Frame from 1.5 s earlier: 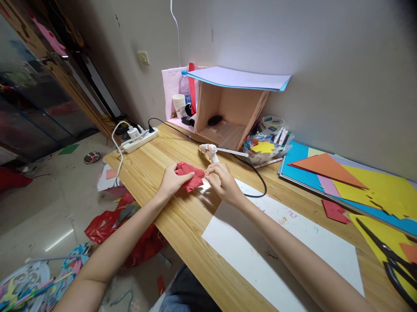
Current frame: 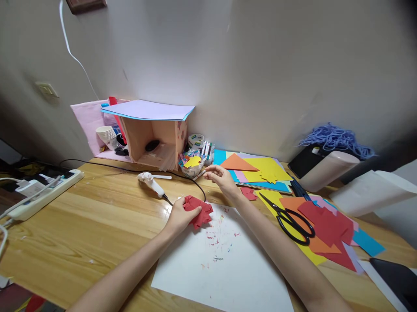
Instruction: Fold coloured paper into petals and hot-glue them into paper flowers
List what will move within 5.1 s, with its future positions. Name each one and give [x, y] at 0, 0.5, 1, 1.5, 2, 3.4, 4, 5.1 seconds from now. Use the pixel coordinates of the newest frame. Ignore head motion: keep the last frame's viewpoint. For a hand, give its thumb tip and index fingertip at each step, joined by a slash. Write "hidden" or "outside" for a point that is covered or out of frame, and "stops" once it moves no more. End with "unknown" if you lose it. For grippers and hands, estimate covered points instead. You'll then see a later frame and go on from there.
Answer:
red paper flower: [199, 212] [201, 215] [200, 215] [200, 214] [200, 215] [200, 215] [202, 217] [205, 222]
left hand: [200, 207]/[196, 204] [202, 210]/[199, 206] [203, 209]/[199, 206] [202, 209]/[198, 206] [202, 210]/[198, 206] [202, 210]/[199, 206] [203, 214]/[201, 209] [208, 222]/[206, 213]
right hand: [208, 173]/[207, 171] [208, 178]/[210, 170] [213, 173]/[214, 168] [211, 177]/[213, 169] [215, 176]/[218, 167] [210, 178]/[208, 172] [187, 151]/[183, 152] [221, 189]/[215, 189]

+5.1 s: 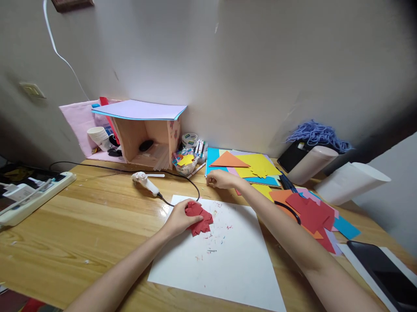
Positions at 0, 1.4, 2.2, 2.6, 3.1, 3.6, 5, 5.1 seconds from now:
red paper flower: [199, 218] [196, 212] [194, 205] [192, 205] [196, 206] [196, 206] [201, 211] [201, 212]
folded red paper petal: [238, 192] [238, 192] [239, 192] [239, 193] [208, 203] [206, 205] [209, 207] [210, 208]
left hand: [202, 217]/[200, 209] [201, 210]/[198, 205] [196, 203]/[193, 202] [194, 201]/[192, 201] [194, 198]/[194, 204] [193, 199]/[195, 204] [199, 203]/[201, 204] [199, 203]/[201, 203]
right hand: [214, 186]/[209, 186] [202, 204]/[204, 207] [240, 191]/[243, 191] [239, 190]/[240, 187] [214, 207]/[209, 209] [213, 210]/[208, 213] [208, 203]/[210, 201] [208, 203]/[210, 201]

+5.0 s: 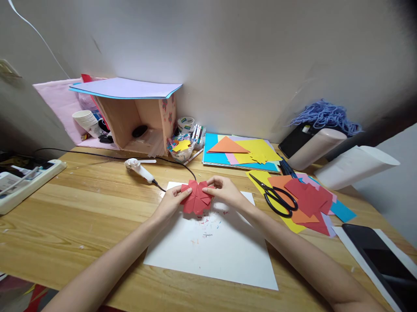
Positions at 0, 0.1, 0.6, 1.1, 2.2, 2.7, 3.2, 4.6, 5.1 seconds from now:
red paper flower: [195, 198] [196, 198] [196, 200] [195, 203] [192, 198] [191, 196] [189, 192] stops
left hand: [194, 190]/[197, 191] [194, 190]/[197, 190] [195, 192]/[196, 194] [199, 198]/[197, 194] [196, 193]/[200, 191] [194, 191]/[198, 187] [192, 191]/[187, 187] [195, 195]/[189, 183] [196, 197]/[186, 182]
right hand: [203, 190]/[205, 188] [203, 189]/[206, 188] [202, 189]/[205, 189] [201, 191]/[203, 191] [203, 203]/[200, 183] [202, 204]/[204, 181] [201, 193]/[201, 186] [201, 202]/[197, 196] [199, 201]/[198, 200]

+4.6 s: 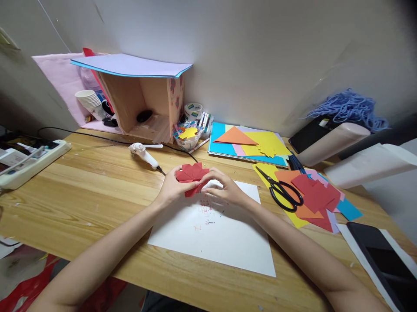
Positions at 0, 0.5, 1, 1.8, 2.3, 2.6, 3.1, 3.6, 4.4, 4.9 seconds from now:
red paper flower: [192, 178] [192, 179] [197, 177] [197, 182] [130, 188] [126, 197] stops
white hot glue gun: [143, 154] [143, 154] [143, 154] [143, 154] [143, 154] [143, 154] [141, 157] [159, 169] [152, 184] [150, 184]
left hand: [201, 183]/[194, 171] [201, 185]/[191, 170] [200, 183]/[195, 172] [201, 182]/[198, 181] [125, 197]/[131, 190] [124, 214]/[131, 192] [129, 194]/[129, 197] stops
right hand: [206, 190]/[202, 184] [204, 189]/[203, 188] [203, 185]/[208, 173] [204, 183]/[201, 179] [198, 186]/[198, 190] [168, 177]/[169, 175] [146, 169]/[145, 164] [158, 184]/[159, 184] [151, 195]/[161, 204] [150, 193]/[162, 205]

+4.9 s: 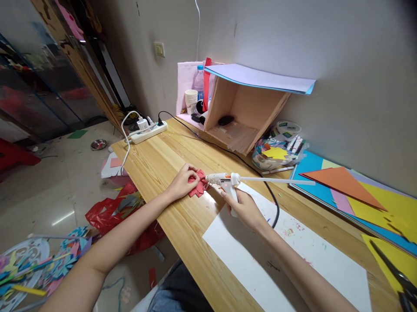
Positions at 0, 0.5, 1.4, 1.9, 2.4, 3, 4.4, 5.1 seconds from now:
red paper flower: [197, 184] [198, 183] [200, 184] [200, 183] [200, 183] [200, 183] [197, 186] [206, 180]
white hot glue gun: [225, 183] [225, 180] [230, 179] [232, 177] [233, 177] [234, 176] [218, 152] [250, 157]
left hand: [198, 180]/[199, 182] [199, 179]/[200, 182] [202, 179]/[201, 181] [202, 178]/[201, 181] [201, 180]/[201, 181] [201, 181]/[202, 181] [200, 183]/[195, 175] [204, 199]/[209, 182]
right hand: [223, 192]/[228, 209] [224, 190]/[231, 206] [229, 187]/[225, 198] [231, 186]/[236, 203] [231, 185]/[233, 199] [233, 186]/[232, 198] [216, 159]/[218, 166] [245, 167]/[247, 176]

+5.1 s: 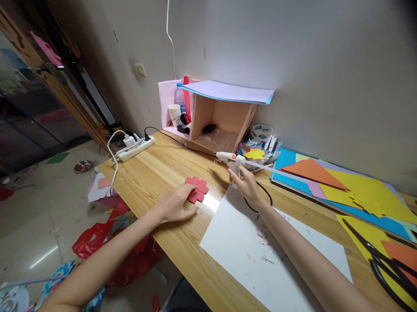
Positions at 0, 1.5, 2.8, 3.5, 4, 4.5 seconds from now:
red paper flower: [197, 189] [197, 189] [197, 189] [198, 194] [203, 191] [209, 192]
white hot glue gun: [233, 161] [215, 180] [214, 178] [235, 171] stops
left hand: [197, 207]/[200, 190] [193, 181]/[192, 185] [195, 184]/[191, 184] [194, 184]/[192, 183] [193, 189]/[189, 184] [203, 190]/[201, 192]
right hand: [230, 171]/[233, 179] [216, 184]/[221, 200] [212, 181]/[216, 195] [236, 173]/[239, 193] stops

